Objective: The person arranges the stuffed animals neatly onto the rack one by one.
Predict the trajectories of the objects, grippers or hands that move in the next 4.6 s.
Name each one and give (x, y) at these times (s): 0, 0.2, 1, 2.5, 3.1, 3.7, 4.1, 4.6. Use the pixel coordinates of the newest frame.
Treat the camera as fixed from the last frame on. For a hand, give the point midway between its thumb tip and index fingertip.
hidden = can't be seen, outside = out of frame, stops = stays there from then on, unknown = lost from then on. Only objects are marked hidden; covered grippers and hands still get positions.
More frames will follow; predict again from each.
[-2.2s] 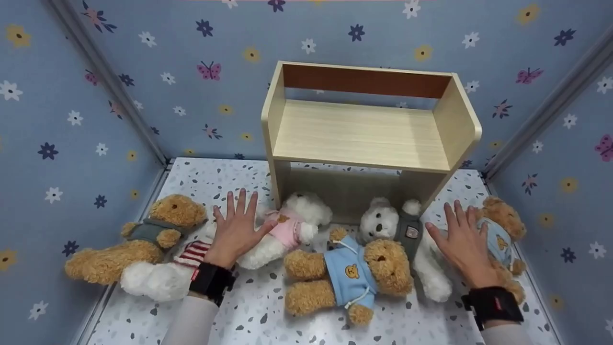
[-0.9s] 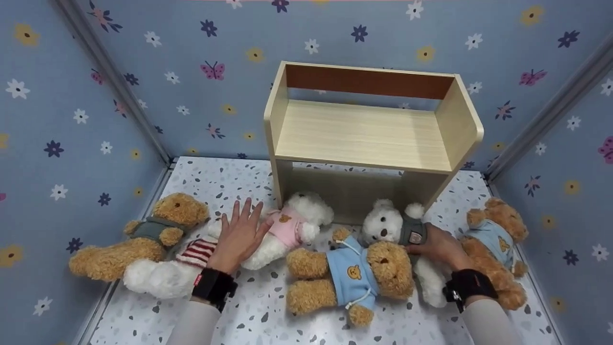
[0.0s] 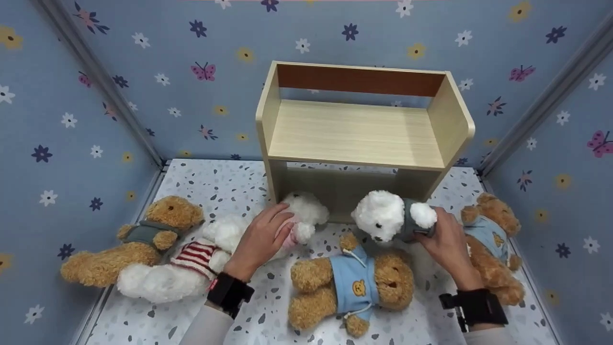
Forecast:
white teddy bear in green shirt: (404, 220) (399, 215) (382, 213) (368, 211) (373, 214) (383, 214) (393, 204) (400, 184)
left hand: (287, 215) (309, 216) (328, 235) (338, 204) (342, 204) (352, 204) (362, 199) (360, 202)
right hand: (411, 218) (403, 211) (381, 220) (372, 218) (368, 220) unknown

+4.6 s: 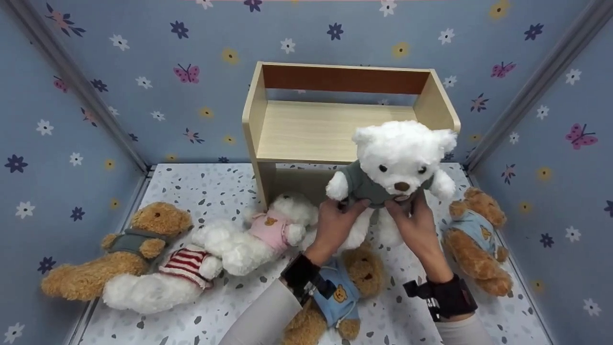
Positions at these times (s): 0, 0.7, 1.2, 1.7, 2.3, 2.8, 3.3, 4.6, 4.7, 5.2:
white teddy bear in green shirt: (390, 182) (403, 111) (401, 86) (406, 85) (400, 92) (404, 91) stops
brown teddy bear in blue hoodie: (337, 293) (337, 293) (337, 293) (337, 293) (337, 293) (337, 293) (337, 293) (328, 288) (329, 287) (336, 273)
left hand: (351, 201) (339, 173) (328, 183) (325, 190) (335, 186) (366, 161) (364, 181) (320, 265) (317, 264) (316, 251)
right hand: (389, 188) (402, 116) (403, 94) (408, 95) (390, 135) (409, 135) (404, 143) (375, 212) (372, 215) (371, 219)

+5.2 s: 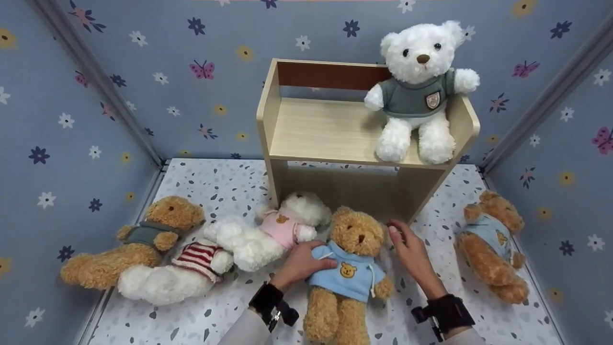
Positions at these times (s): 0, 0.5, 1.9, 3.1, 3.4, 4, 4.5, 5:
brown teddy bear in blue hoodie: (347, 273) (346, 245) (345, 232) (363, 154) (365, 118) (364, 83) (367, 86) (367, 90)
left hand: (326, 250) (320, 228) (326, 233) (319, 193) (332, 184) (332, 144) (335, 139) (342, 136)
right hand: (382, 219) (366, 229) (354, 233) (365, 162) (368, 132) (364, 93) (368, 106) (375, 114)

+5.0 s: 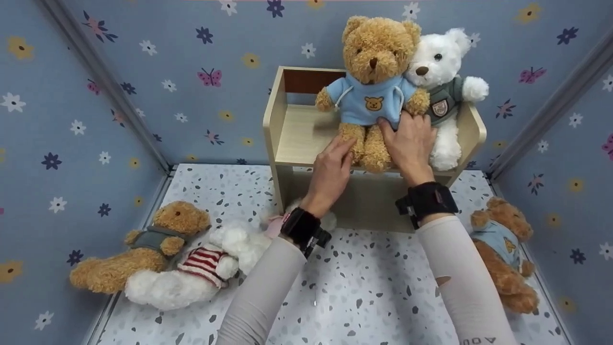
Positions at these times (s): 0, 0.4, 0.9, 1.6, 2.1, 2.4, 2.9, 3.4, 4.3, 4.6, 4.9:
white teddy bear in pink hoodie: (274, 228) (274, 228) (274, 228) (274, 228) (274, 228) (274, 228) (291, 239) (289, 241) (301, 254) (303, 257) (309, 259)
left hand: (347, 143) (348, 144) (343, 144) (343, 158) (328, 181) (302, 200) (282, 213) (273, 233) (286, 253) (287, 258) (295, 263)
right hand: (380, 121) (380, 119) (370, 140) (372, 137) (366, 146) (367, 151) (398, 158) (411, 185) (374, 223) (370, 226) (364, 228)

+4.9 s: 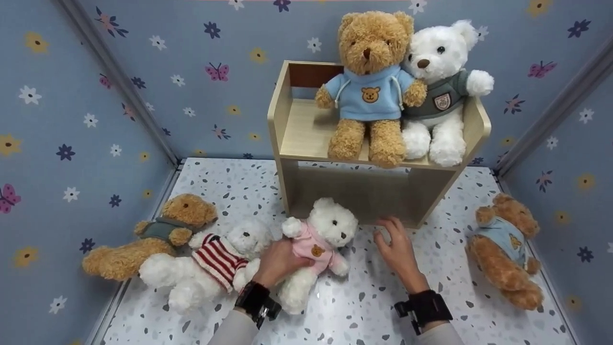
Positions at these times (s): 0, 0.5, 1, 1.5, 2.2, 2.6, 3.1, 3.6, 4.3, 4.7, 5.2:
white teddy bear in pink hoodie: (312, 250) (325, 241) (331, 236) (336, 238) (336, 244) (335, 243) (335, 242) (329, 229) (304, 137) (322, 102) (328, 100)
left hand: (299, 256) (316, 243) (324, 238) (322, 231) (316, 244) (315, 247) (322, 236) (311, 219) (283, 136) (301, 105) (306, 97)
right hand: (368, 222) (358, 224) (344, 237) (343, 239) (338, 247) (337, 246) (338, 244) (337, 229) (339, 232) (340, 235) (360, 209)

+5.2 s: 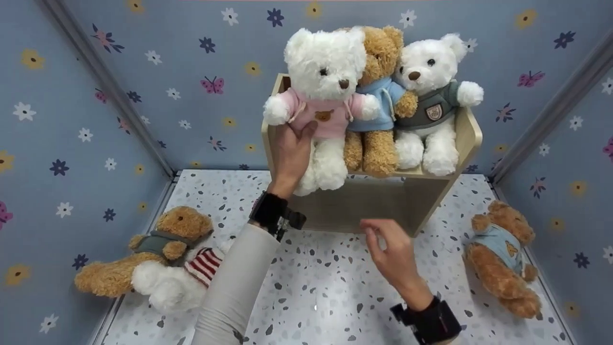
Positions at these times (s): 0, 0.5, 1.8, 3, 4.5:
white teddy bear in pink hoodie: (322, 112) (314, 114) (313, 100) stops
white teddy bear in red striped sweater: (202, 266) (202, 266) (202, 266) (202, 266) (212, 277)
left hand: (300, 110) (296, 116) (324, 124) (319, 160) (214, 238)
right hand: (355, 220) (333, 150) (351, 143) (346, 135) (398, 228)

